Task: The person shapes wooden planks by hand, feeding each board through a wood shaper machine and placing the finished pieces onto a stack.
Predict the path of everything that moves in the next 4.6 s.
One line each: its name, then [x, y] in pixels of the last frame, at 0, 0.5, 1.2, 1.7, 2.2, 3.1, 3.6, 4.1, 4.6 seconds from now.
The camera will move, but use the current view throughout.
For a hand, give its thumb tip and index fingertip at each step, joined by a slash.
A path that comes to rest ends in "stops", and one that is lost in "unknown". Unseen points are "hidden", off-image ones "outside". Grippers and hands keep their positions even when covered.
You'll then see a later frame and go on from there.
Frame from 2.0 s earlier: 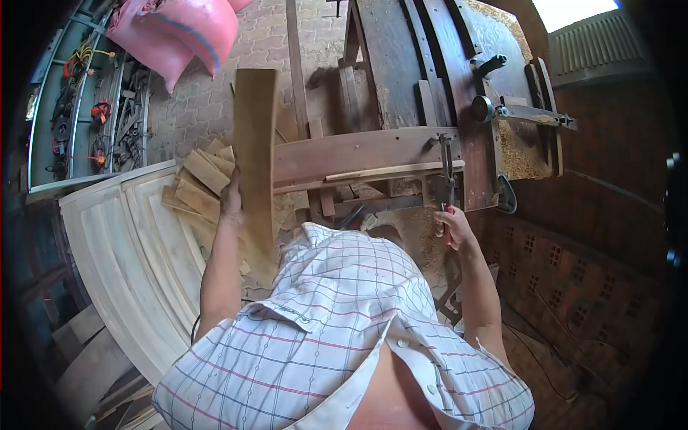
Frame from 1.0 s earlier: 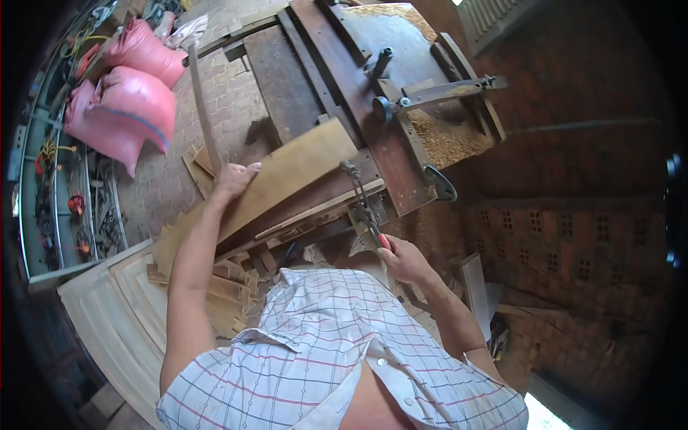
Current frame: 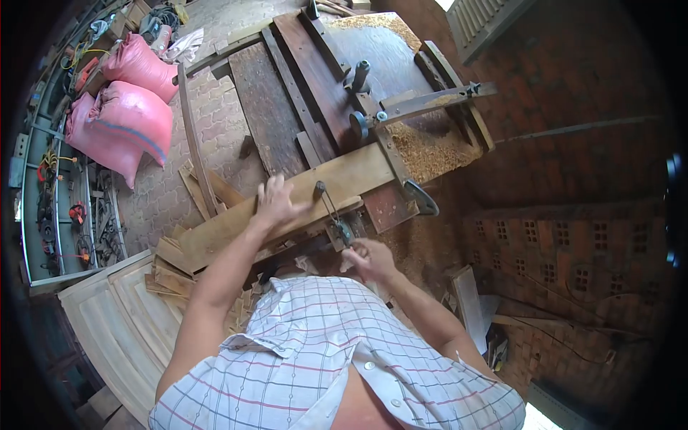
smooth wooden plank: [290, 204] [291, 175] [268, 126] [261, 111] [265, 99] [239, 77] [218, 59] [177, 211] [145, 259]
dark wooden sliding carriage: [301, 226] [297, 195] [271, 146] [266, 133] [265, 124] [238, 103] [240, 90] [227, 104] [245, 221]
red-handled toggle clamp: [340, 226] [290, 105] [290, 105] [290, 105] [290, 105] [273, 77] [274, 77] [265, 86] [289, 234]
left hand: [308, 211]/[289, 193] [290, 213]/[282, 183] [267, 156]/[262, 130] [261, 140]/[257, 115] [257, 129]/[254, 105] [252, 89]/[239, 78] [219, 64]/[211, 62] [179, 232]/[177, 232] [164, 303]/[160, 290]
right hand: [347, 251]/[356, 238] [322, 155]/[327, 136] [300, 101]/[305, 89] [295, 89]/[300, 77] [291, 79]/[297, 70] [275, 99]/[282, 101] [272, 90]/[282, 95] [272, 122]/[274, 120] [297, 263]/[298, 254]

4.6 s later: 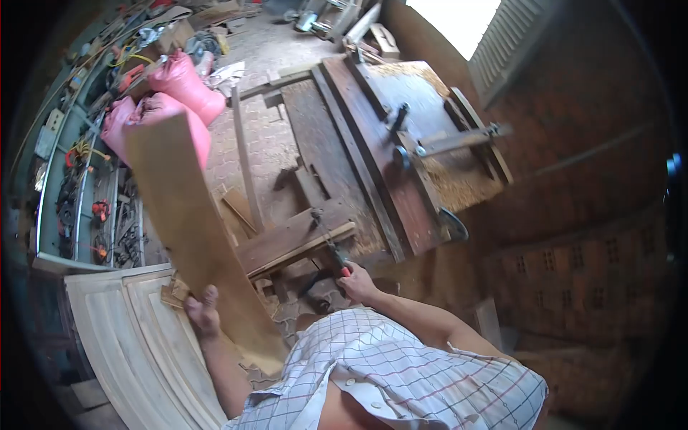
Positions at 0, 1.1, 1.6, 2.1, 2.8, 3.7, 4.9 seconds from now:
smooth wooden plank: [199, 242] [411, 241] [435, 260] [428, 250] [409, 202] [392, 164] [370, 112]
red-handled toggle clamp: [334, 249] [352, 234] stops
left hand: [212, 288]/[206, 278] [413, 257]/[404, 268] [424, 248]/[420, 267] [402, 183]/[394, 201] [387, 146]/[379, 164] [365, 117]/[357, 130] [377, 127]/[366, 140]
right hand: [340, 277]/[340, 269] [463, 308]/[466, 311] [466, 303]/[462, 313] [464, 327]/[460, 324] [448, 284]/[442, 282] [426, 228]/[421, 231] [375, 167]/[370, 153]

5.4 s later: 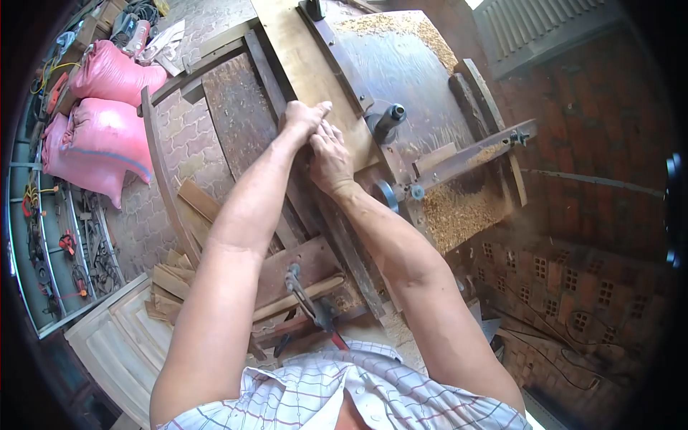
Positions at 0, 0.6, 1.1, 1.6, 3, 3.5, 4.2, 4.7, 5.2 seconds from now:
smooth wooden plank: [317, 81] [277, 64] [166, 314] [164, 362] hidden hidden hidden hidden hidden
wooden plank with dark cracked end: [472, 333] [472, 333] [472, 333] [472, 333] [472, 333] [472, 333] [472, 338] [460, 364] [395, 412]
dark wooden sliding carriage: [274, 285] [274, 285] [274, 285] [274, 285] [267, 282] [264, 296] stops
red-handled toggle clamp: [317, 310] [317, 310] [317, 310] [317, 310] [354, 312] [367, 328] stops
left hand: [327, 108]/[312, 122] [278, 103]/[276, 115] [204, 362]/[204, 348] [181, 376]/[184, 373] [190, 314]/[197, 307] [219, 353]/[220, 348] [383, 372]/[380, 375] [386, 382]/[379, 382] [322, 421]/[336, 413]
right hand: [317, 153]/[310, 137] [257, 148]/[258, 134] [322, 351]/[321, 330] [329, 330]/[328, 322] [359, 336]/[367, 320] [400, 368]/[401, 355] [473, 333]/[488, 316] [457, 386]/[486, 369] outside

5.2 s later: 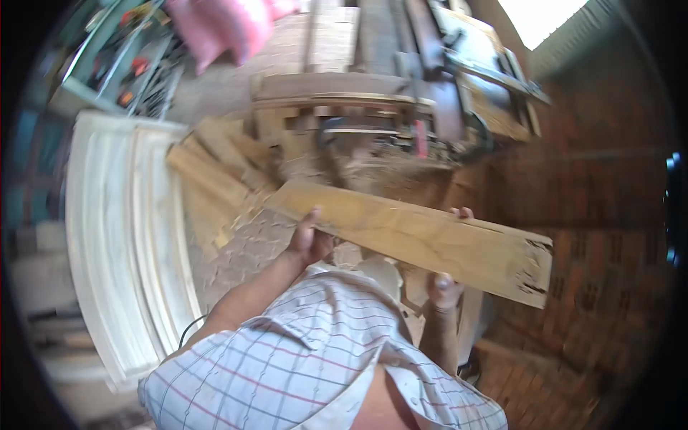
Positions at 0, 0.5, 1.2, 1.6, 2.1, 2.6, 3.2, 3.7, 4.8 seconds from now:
wooden plank with dark cracked end: [414, 236] [288, 167] [293, 67] [326, 77] [375, 71] [376, 78] [377, 78] [376, 79] [388, 43]
dark wooden sliding carriage: [339, 91] [339, 91] [387, 81] [398, 47] [398, 47] [398, 47] [398, 47] [398, 47] [411, 25]
red-handled toggle clamp: [417, 118] [417, 118] [414, 111] [419, 103] [414, 112] [414, 113] [415, 114] [410, 126] [399, 76]
left hand: [322, 207]/[341, 213] [278, 192]/[286, 187] [218, 81]/[225, 77] [277, 78]/[280, 77] [346, 79]/[348, 90] [358, 68]/[338, 63] [362, 64]/[341, 60] [363, 62]/[342, 61] [371, 60]/[371, 46]
right hand: [444, 278]/[475, 217] [399, 214]/[387, 212] [422, 123]/[431, 109] [430, 115]/[422, 118] [423, 122]/[420, 122] [420, 118]/[418, 122] [421, 118]/[419, 119] [407, 132]/[407, 137] [416, 42]/[423, 33]

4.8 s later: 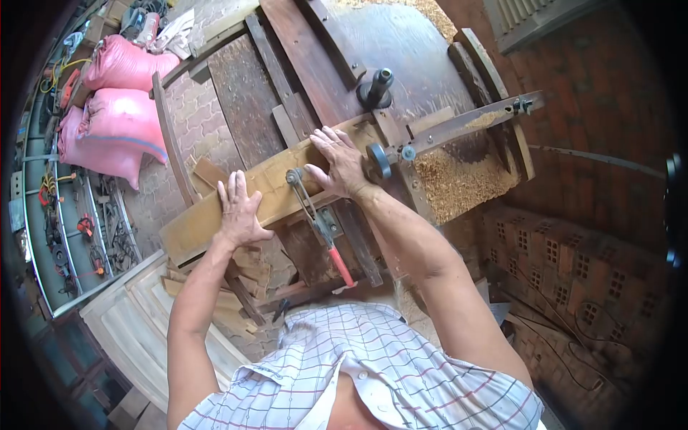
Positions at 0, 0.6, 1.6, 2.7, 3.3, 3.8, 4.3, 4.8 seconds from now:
wooden plank with dark cracked end: [274, 191] [256, 155] [244, 121] [211, 102] [172, 229] [207, 300] [220, 315] [218, 319]
dark wooden sliding carriage: [282, 217] [258, 178] [248, 149] [211, 125] [238, 181] [275, 261] [280, 256] [274, 262]
red-handled toggle clamp: [323, 226] [323, 226] [323, 226] [281, 120] [312, 198] [350, 269] [355, 265] [345, 286]
left hand: [270, 233]/[258, 201] [253, 201]/[244, 168] [240, 169]/[230, 135] [199, 111]/[190, 104] [173, 255]/[169, 257] [212, 328]/[214, 322] [224, 341]/[225, 332] [226, 341]/[230, 335]
right hand: [310, 167]/[315, 136] [294, 130]/[299, 106] [279, 98]/[285, 77] [256, 133]/[265, 147] [303, 238]/[313, 236] [348, 317]/[354, 316] [359, 303]/[366, 298] [344, 324]/[345, 325]

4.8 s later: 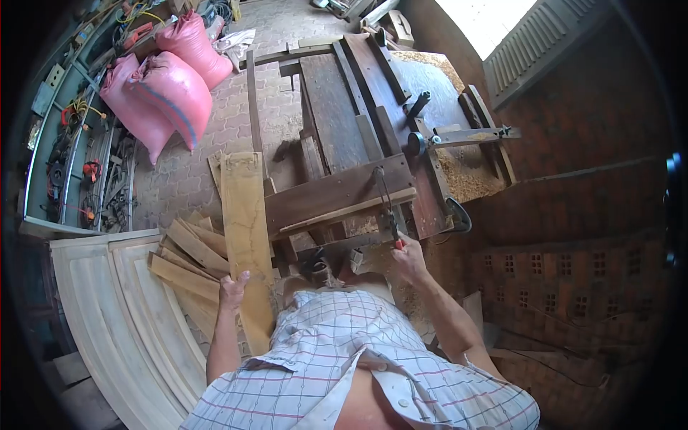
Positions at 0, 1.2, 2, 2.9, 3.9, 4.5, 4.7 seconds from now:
wooden plank with dark cracked end: [247, 249] [237, 226] [208, 222] [346, 166] [438, 244] [430, 213] [427, 204]
dark wooden sliding carriage: [328, 200] [328, 211] [301, 204] [283, 204] stops
red-handled toggle clamp: [391, 218] [398, 221] [361, 221] [380, 228] stops
left hand: [248, 274]/[249, 275] [230, 232]/[233, 229] [202, 225]/[200, 217] [367, 220]/[362, 207] [429, 207]/[418, 223] [416, 163]/[405, 176] [413, 154]/[402, 168]
right hand: [392, 243]/[392, 246] [395, 255]/[401, 258] [365, 251]/[361, 239] [439, 265]/[438, 258] [463, 325]/[457, 321] [459, 293]/[453, 288] [457, 288]/[450, 284]

